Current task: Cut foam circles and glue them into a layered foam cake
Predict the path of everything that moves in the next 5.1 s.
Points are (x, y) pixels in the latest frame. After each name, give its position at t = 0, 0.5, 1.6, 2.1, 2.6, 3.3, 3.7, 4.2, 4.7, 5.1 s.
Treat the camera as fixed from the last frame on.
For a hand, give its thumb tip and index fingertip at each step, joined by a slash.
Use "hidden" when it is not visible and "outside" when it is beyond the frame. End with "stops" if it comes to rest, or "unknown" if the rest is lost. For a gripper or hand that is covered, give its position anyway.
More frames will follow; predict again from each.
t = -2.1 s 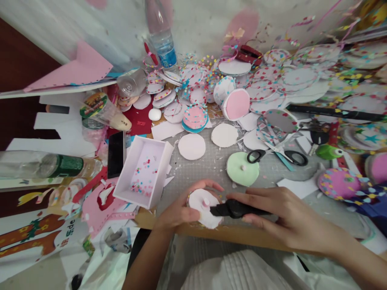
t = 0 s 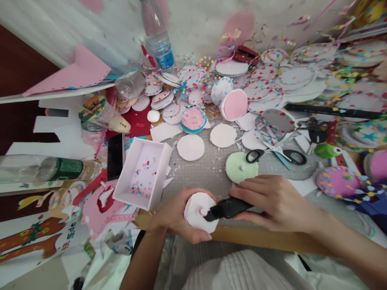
black utility knife: (233, 207) (231, 191) (228, 203) (228, 200) (231, 200) (239, 189) (244, 186) (241, 196) (241, 197) (245, 193)
round pale foam cake with yellow beads: (201, 213) (201, 184) (199, 197) (199, 196) (200, 195) (196, 190) (194, 185) (212, 190) (208, 192) (188, 192)
small pink bead: (203, 211) (202, 181) (199, 195) (200, 192) (201, 192) hidden hidden (203, 175) stops
left hand: (208, 244)/(216, 207) (220, 214)/(199, 164) (209, 207)/(207, 182) (211, 205)/(207, 181) (212, 204)/(206, 177) (212, 191)/(176, 166) (208, 198)/(173, 159) (164, 191)/(167, 215) (201, 193)/(200, 201) (175, 197)/(175, 197)
right hand: (236, 214)/(229, 197) (231, 197)/(230, 186) (230, 210)/(228, 195) (230, 207)/(228, 193) (231, 207)/(229, 191) (239, 194)/(235, 182) (244, 192)/(242, 182) (242, 204)/(239, 192) (240, 204)/(237, 194) (242, 198)/(239, 191)

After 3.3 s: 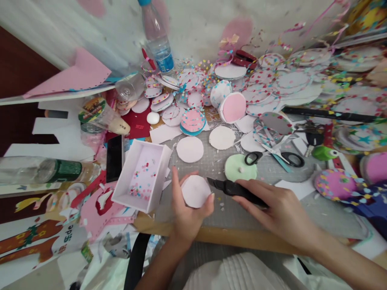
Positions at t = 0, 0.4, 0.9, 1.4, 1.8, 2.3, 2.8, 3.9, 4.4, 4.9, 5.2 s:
black utility knife: (238, 191) (243, 188) (241, 198) (241, 199) (245, 195) (245, 195) (249, 176) (264, 171) (269, 172) (246, 181) (245, 180)
round pale foam cake with yellow beads: (196, 192) (194, 187) (211, 192) (207, 195) (187, 194) (206, 205) (180, 202) (197, 170) (215, 147) (213, 151) (213, 151)
small pink bead: hidden hidden (203, 177) (203, 177) (203, 177) hidden hidden hidden hidden (221, 188) (221, 189)
left hand: (211, 193)/(176, 167) (208, 201)/(173, 161) (163, 193)/(167, 217) (201, 195)/(200, 203) (175, 199)/(174, 199) (189, 201)/(188, 206) (165, 205)/(166, 205) (188, 182)/(193, 180) (219, 165)/(218, 159) (224, 191)/(222, 199) (221, 196)/(224, 196)
right hand: (239, 197)/(235, 184) (243, 194)/(242, 184) (241, 206)/(238, 194) (239, 206)/(237, 196) (242, 201)/(238, 193) (226, 193)/(223, 186) (226, 179)/(233, 172) (242, 173)/(248, 166) (247, 172)/(252, 165) (226, 188)/(233, 178) (224, 187)/(234, 179)

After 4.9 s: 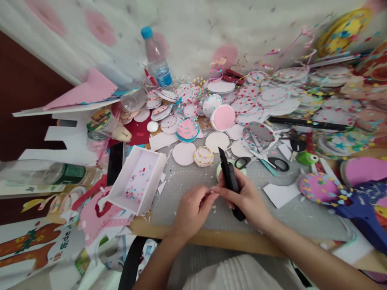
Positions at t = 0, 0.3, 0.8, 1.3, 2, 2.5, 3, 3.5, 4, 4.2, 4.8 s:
black utility knife: (231, 183) (230, 182) (232, 182) (234, 183) (233, 183) (226, 193) (215, 197) (218, 194) (212, 195) stops
small pink bead: (212, 191) (212, 191) (213, 191) (212, 190) (210, 191) (196, 184) (191, 182) stops
left hand: (214, 193)/(212, 202) (211, 198)/(214, 198) (213, 196)/(214, 202) (213, 196)/(215, 204) (211, 193)/(213, 195) (196, 186)/(197, 184) (189, 184)/(191, 181) (189, 185)/(191, 183) stops
right hand: (213, 188)/(221, 181) (211, 188)/(222, 182) (212, 189)/(222, 180) (213, 189)/(224, 180) (212, 188)/(223, 182) (211, 187)/(215, 185) (212, 198)/(207, 195) (213, 201)/(208, 191) (211, 199)/(201, 180) (210, 199)/(200, 180) (210, 198)/(199, 181)

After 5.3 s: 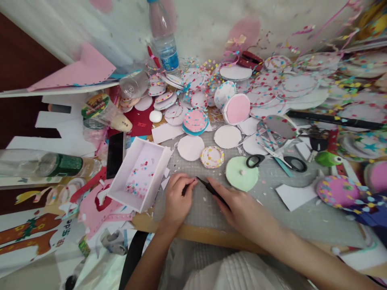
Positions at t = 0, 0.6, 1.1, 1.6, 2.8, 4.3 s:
small pink bead: (195, 180) (192, 180) (209, 195) (218, 199) (218, 201) (230, 213)
left hand: (194, 181)/(195, 183) (190, 182)/(191, 181) (208, 193)/(208, 191) (217, 202)/(222, 199) (216, 202)/(219, 200) (236, 214)/(223, 209)
right hand: (218, 198)/(206, 178) (220, 198)/(211, 177) (221, 203)/(218, 199) (224, 202)/(222, 211) (223, 206)/(220, 211) (231, 210)/(243, 223)

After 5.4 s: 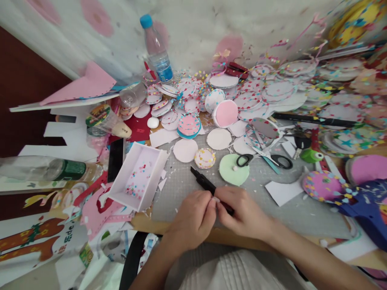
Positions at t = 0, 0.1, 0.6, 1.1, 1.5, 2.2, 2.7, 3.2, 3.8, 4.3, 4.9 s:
small pink bead: hidden hidden (217, 204) (219, 205) (219, 224) (175, 204) (205, 185) (204, 184) (205, 188) (205, 191) (207, 195)
left hand: (213, 200)/(215, 213) (214, 200)/(215, 213) (211, 202)/(220, 211) (221, 201)/(210, 219) (217, 222)/(206, 241) (176, 206)/(178, 220) (205, 189)/(203, 191) (204, 190)/(204, 190) (204, 189)/(203, 195) (203, 193)/(203, 199) (206, 194)/(202, 200)
right hand: (217, 205)/(224, 213) (217, 205)/(224, 213) (219, 206)/(229, 217) (221, 206)/(236, 218) (221, 226)/(239, 231) (257, 203)/(276, 215) (205, 186)/(212, 195) (206, 190)/(205, 192) (210, 192)/(209, 199) (212, 194)/(213, 202) (211, 197)/(218, 206)

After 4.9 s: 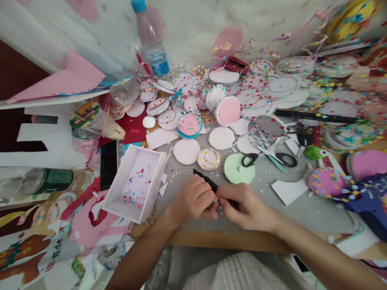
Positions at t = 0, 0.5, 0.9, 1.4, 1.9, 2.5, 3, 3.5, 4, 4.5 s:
small pink bead: (216, 200) (215, 201) (216, 197) (215, 197) (211, 189) hidden hidden (213, 198) hidden hidden
left hand: (215, 200)/(210, 206) (213, 203)/(213, 206) (216, 200)/(217, 201) (215, 201)/(214, 205) (211, 190)/(209, 200) (215, 198)/(214, 205) (215, 201)/(216, 207) (210, 199)/(211, 206) (217, 200)/(215, 204) (216, 201)/(214, 208)
right hand: (221, 203)/(230, 213) (216, 202)/(224, 215) (219, 196)/(230, 210) (217, 196)/(230, 211) (216, 194)/(217, 200) (221, 201)/(224, 211) (221, 206)/(228, 214) (218, 201)/(222, 212) (220, 205)/(228, 215) (222, 207)/(230, 216)

